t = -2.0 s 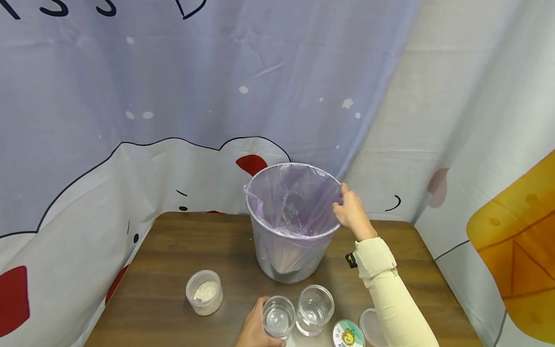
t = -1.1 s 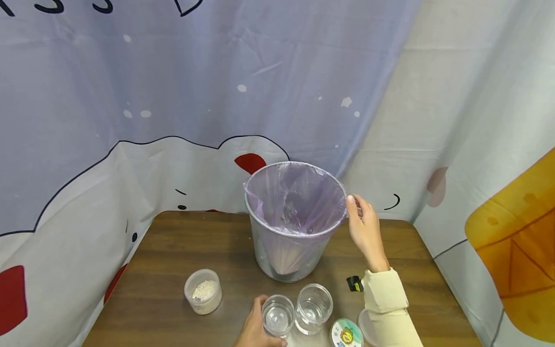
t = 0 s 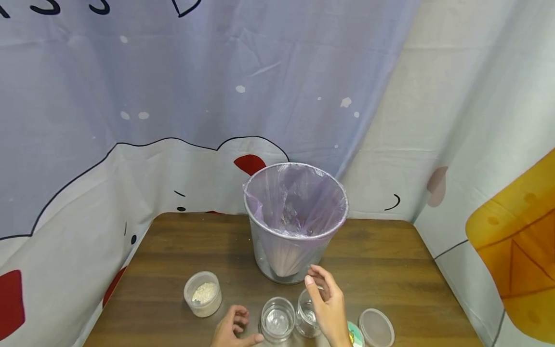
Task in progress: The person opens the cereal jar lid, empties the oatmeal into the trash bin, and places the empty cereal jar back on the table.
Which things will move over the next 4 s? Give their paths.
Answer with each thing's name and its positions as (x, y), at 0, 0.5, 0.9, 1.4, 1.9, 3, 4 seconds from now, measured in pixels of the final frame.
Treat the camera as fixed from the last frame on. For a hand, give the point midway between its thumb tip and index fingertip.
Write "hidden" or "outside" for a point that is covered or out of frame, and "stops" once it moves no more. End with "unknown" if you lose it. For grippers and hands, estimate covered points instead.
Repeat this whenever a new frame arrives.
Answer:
clear plastic jar of oatmeal: (204, 296) (204, 296) (204, 296) (203, 295) (205, 294) (255, 300) (274, 300)
translucent round oatmeal jar lid: (201, 288) (201, 288) (201, 288) (202, 288) (204, 288) (262, 296) (289, 300)
left hand: (251, 319) (200, 315) (190, 299) (200, 292) (207, 290) (255, 296) (275, 291)
right hand: (306, 270) (293, 279) (285, 282) (277, 285) (272, 288) (268, 296) (276, 291)

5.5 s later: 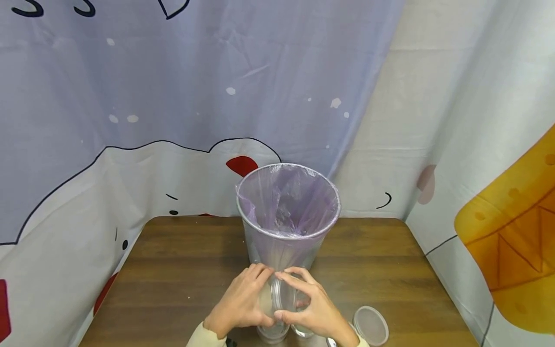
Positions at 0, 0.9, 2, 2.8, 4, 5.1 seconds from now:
left hand: (274, 291) (276, 291) (274, 305) (275, 298) (277, 304) (275, 299)
right hand: (275, 289) (279, 282) (268, 298) (283, 285) (278, 295) (281, 283)

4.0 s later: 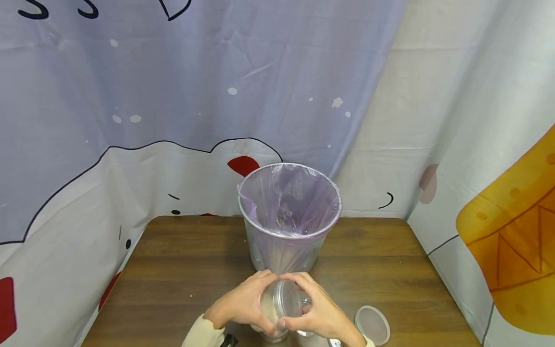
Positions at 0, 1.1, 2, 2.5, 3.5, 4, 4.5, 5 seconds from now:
right hand: (279, 294) (282, 282) (278, 294) (277, 302) (280, 288) (280, 287) (279, 291) (279, 294)

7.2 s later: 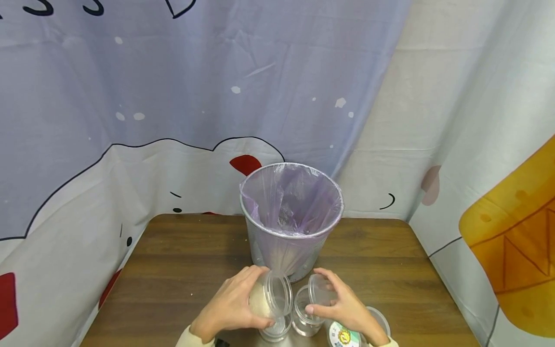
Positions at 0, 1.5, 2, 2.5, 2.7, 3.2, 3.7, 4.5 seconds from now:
clear plastic jar of oatmeal: (269, 296) (266, 292) (265, 292) (265, 290) (265, 289) (264, 286) (263, 282) (262, 276)
translucent round oatmeal jar lid: (322, 292) (345, 284) (347, 286) (344, 292) (344, 294) (341, 298) stops
left hand: (269, 293) (265, 289) (265, 289) (265, 287) (265, 288) (263, 284) (262, 280) (262, 274)
right hand: (308, 284) (334, 275) (336, 276) (335, 286) (334, 287) (331, 291) stops

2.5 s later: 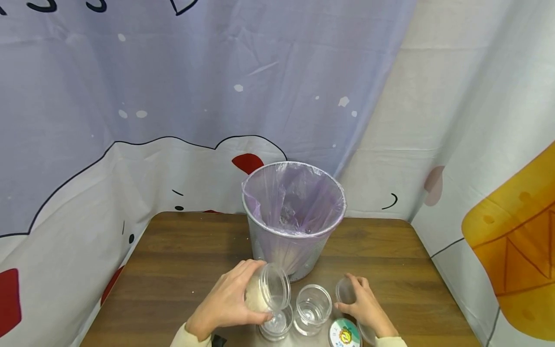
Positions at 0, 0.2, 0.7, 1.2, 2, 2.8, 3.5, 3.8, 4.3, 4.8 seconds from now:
clear plastic jar of oatmeal: (266, 289) (266, 289) (265, 286) (265, 282) (264, 275) (261, 271) (261, 268) (261, 267) (260, 266) (261, 263)
translucent round oatmeal jar lid: (346, 292) (345, 294) (343, 297) (342, 299) (344, 300) (344, 299) (349, 304) stops
left hand: (266, 287) (266, 287) (265, 283) (264, 280) (264, 273) (260, 269) (260, 265) (260, 266) (259, 263) (260, 261)
right hand: (336, 286) (335, 287) (332, 291) (332, 293) (334, 294) (334, 290) (339, 275) (339, 268) (340, 258) (342, 249)

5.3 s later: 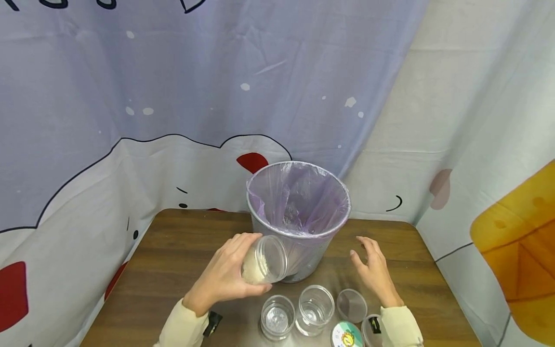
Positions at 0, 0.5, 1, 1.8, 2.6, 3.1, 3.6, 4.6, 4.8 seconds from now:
clear plastic jar of oatmeal: (264, 260) (259, 255) (260, 254) (258, 247) (258, 241) (256, 238) (254, 236) (254, 221) (256, 217)
left hand: (264, 258) (260, 254) (260, 251) (257, 244) (257, 239) (255, 235) (253, 234) (253, 220) (254, 216)
right hand: (349, 242) (351, 234) (353, 226) (353, 211) (344, 189) (339, 181) (336, 188) stops

